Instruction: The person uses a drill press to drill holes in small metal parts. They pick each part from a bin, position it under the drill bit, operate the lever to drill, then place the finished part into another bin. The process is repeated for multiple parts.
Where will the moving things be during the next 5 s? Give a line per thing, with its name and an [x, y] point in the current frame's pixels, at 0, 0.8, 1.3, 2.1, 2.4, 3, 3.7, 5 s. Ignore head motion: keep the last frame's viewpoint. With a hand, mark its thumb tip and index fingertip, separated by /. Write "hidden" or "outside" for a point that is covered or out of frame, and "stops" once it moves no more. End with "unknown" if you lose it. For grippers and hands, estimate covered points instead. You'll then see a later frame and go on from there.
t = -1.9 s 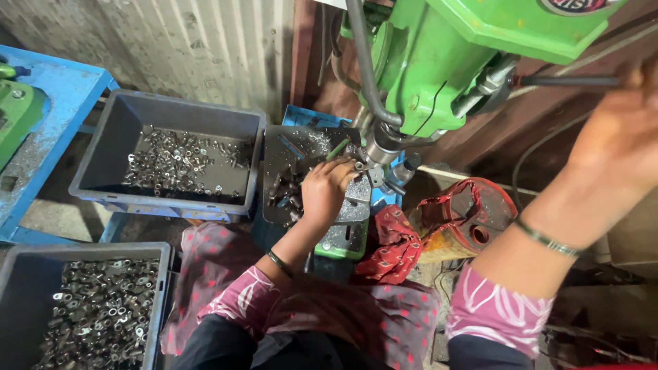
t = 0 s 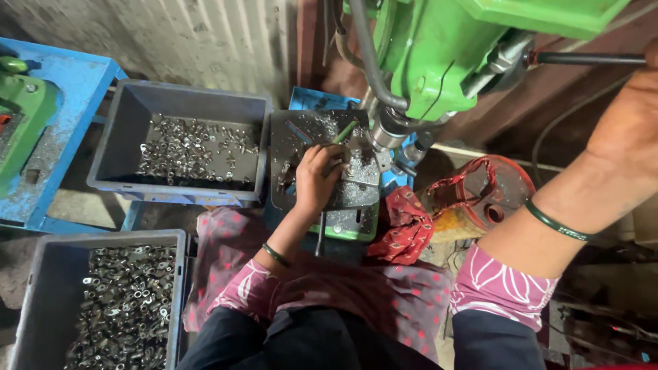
black drill press feed lever: [601, 59] [591, 96] [567, 135] [611, 43] [612, 43] [597, 51] [561, 135] [599, 52]
small metal ring part: [335, 162] [363, 155] [364, 153] hidden hidden hidden hidden hidden
small metal ring part: hidden hidden hidden [342, 155] [355, 152] [363, 153] [362, 154] hidden
left hand: [345, 167]/[341, 149] [353, 161]/[358, 143] [351, 170]/[358, 146] [345, 157]/[343, 149] [347, 159]/[349, 151] [351, 167]/[356, 151] [351, 173]/[356, 145] [329, 164]/[324, 151]
right hand: outside outside/[654, 149] outside/[611, 200] outside outside outside outside/[599, 200] outside

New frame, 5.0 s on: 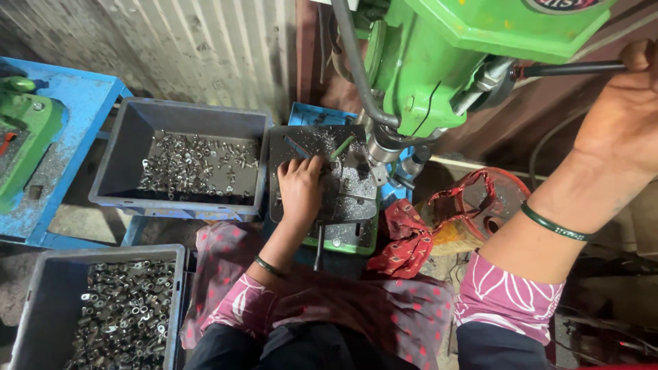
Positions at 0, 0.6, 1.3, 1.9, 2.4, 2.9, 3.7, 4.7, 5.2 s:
black drill press feed lever: [588, 68] [588, 69] [588, 69] [592, 84] [558, 145] [576, 125] [590, 83] [589, 85] [590, 75]
small metal ring part: hidden [320, 172] [358, 165] [362, 165] [361, 164] [362, 166] hidden hidden hidden
left hand: [328, 178]/[322, 165] [322, 177]/[322, 163] [356, 175]/[351, 161] [363, 171]/[357, 161] [361, 170]/[356, 161] [356, 163]/[351, 163] [352, 176]/[354, 160] [354, 168]/[353, 159] [302, 165]/[290, 160]
right hand: outside/[648, 97] outside/[647, 98] outside/[647, 96] outside/[656, 130] outside/[598, 210] outside/[635, 178] outside outside unknown

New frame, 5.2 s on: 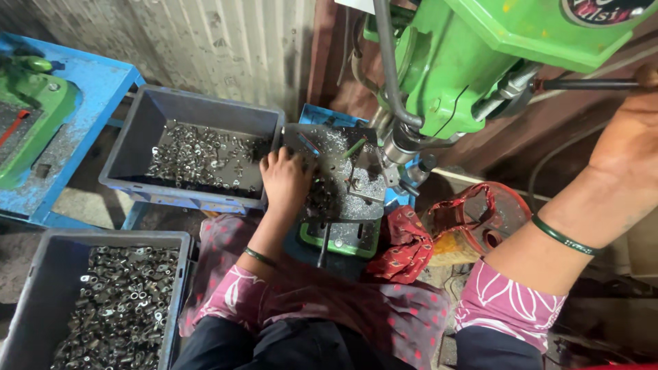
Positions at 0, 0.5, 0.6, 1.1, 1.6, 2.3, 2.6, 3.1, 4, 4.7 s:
black drill press feed lever: [599, 97] [599, 89] [600, 90] [599, 89] [567, 158] [607, 79] [608, 69] [608, 70] [566, 156] [602, 88]
small metal ring part: hidden [317, 165] [319, 164] [368, 168] [372, 166] [374, 165] [372, 166] hidden hidden hidden
left hand: [312, 164]/[301, 159] [325, 174]/[315, 161] [334, 172]/[324, 160] [378, 176]/[365, 167] [372, 181]/[363, 166] [351, 165]/[341, 156] [364, 163]/[356, 169] [361, 177]/[358, 168] [368, 188]/[361, 151] [359, 156]/[352, 160]

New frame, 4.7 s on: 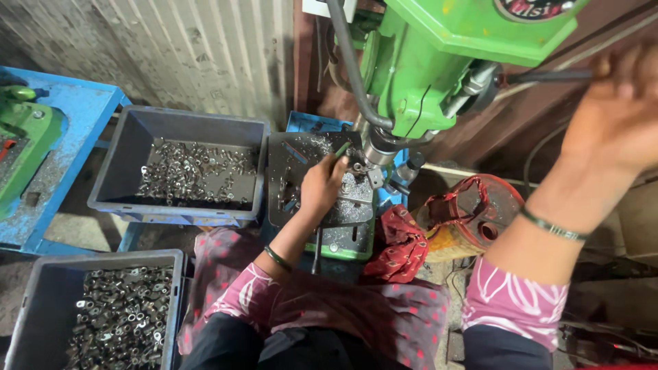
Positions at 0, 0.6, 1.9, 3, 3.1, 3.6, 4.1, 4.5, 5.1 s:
black drill press feed lever: [571, 75] [566, 67] [570, 79] [565, 65] [566, 65] [563, 65] [535, 147] [547, 133] [569, 70]
small metal ring part: hidden hidden hidden [295, 170] [308, 168] [356, 170] [357, 170] [358, 168] hidden
left hand: [345, 159]/[339, 164] [352, 179]/[347, 169] [343, 167]/[343, 163] [300, 176]/[295, 163] [315, 175]/[310, 161] [359, 179]/[353, 166] [356, 179]/[349, 164] [350, 172]/[347, 166] [353, 181]/[349, 168]
right hand: outside/[646, 104] outside/[643, 94] outside/[639, 108] [652, 63]/[634, 56] [653, 64]/[631, 58] outside/[632, 83] outside/[580, 203] outside/[607, 174] outside

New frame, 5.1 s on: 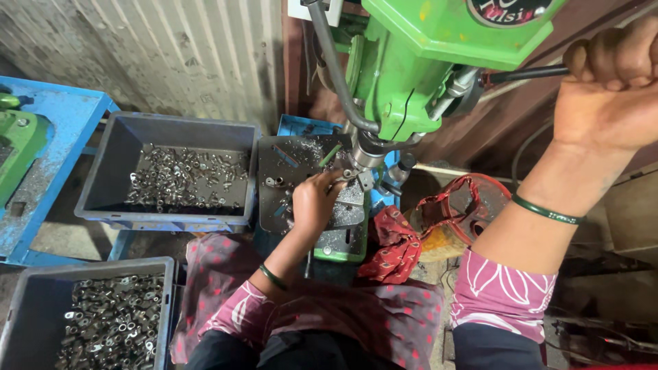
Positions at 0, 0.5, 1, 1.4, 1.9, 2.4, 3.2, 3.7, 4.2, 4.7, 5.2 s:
black drill press feed lever: [550, 71] [521, 144] [536, 127] [547, 71] [549, 72] [545, 74] [544, 89] [519, 142] [544, 90] [548, 53] [546, 63]
small metal ring part: [275, 182] [275, 182] [275, 182] [275, 182] [277, 176] [340, 166] [349, 170] [346, 168] [346, 168] [347, 173] hidden
left hand: [344, 184]/[340, 171] [340, 176]/[335, 160] [342, 178]/[338, 166] [268, 163]/[256, 144] [287, 182]/[282, 170] [340, 171]/[335, 166] [344, 178]/[340, 165] [319, 177]/[311, 159] [322, 162]/[316, 159] [338, 176]/[332, 169] [345, 177]/[343, 167]
right hand: outside/[655, 83] [631, 216]/[567, 202] outside/[591, 173] outside/[615, 98] outside/[612, 100] outside/[608, 106] outside/[605, 131] [634, 217]/[568, 197] outside/[616, 123] outside/[627, 64] outside/[624, 88]

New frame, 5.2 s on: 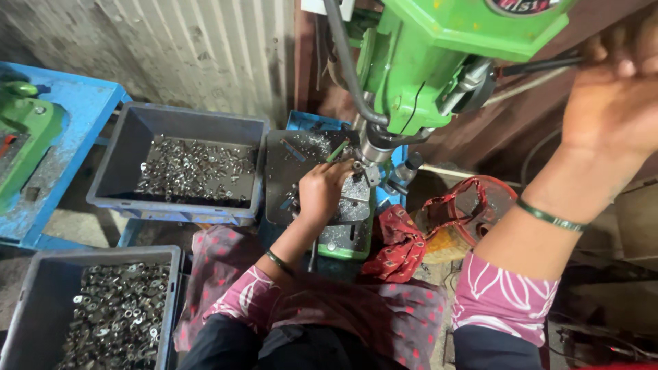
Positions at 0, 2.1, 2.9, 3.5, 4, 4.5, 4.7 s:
black drill press feed lever: [560, 63] [563, 67] [558, 71] [557, 72] [544, 130] [537, 143] [549, 131]
small metal ring part: hidden [286, 189] [291, 179] [348, 167] [356, 169] stops
left hand: [352, 174]/[350, 164] [295, 193]/[286, 180] [301, 185]/[297, 176] [351, 175]/[342, 165] [355, 199]/[348, 161] [349, 195]/[349, 160] [341, 184]/[339, 159]
right hand: outside/[641, 90] [645, 64]/[615, 72] outside/[613, 86] outside/[623, 89] outside/[589, 184] [645, 232]/[577, 203] outside/[605, 176]

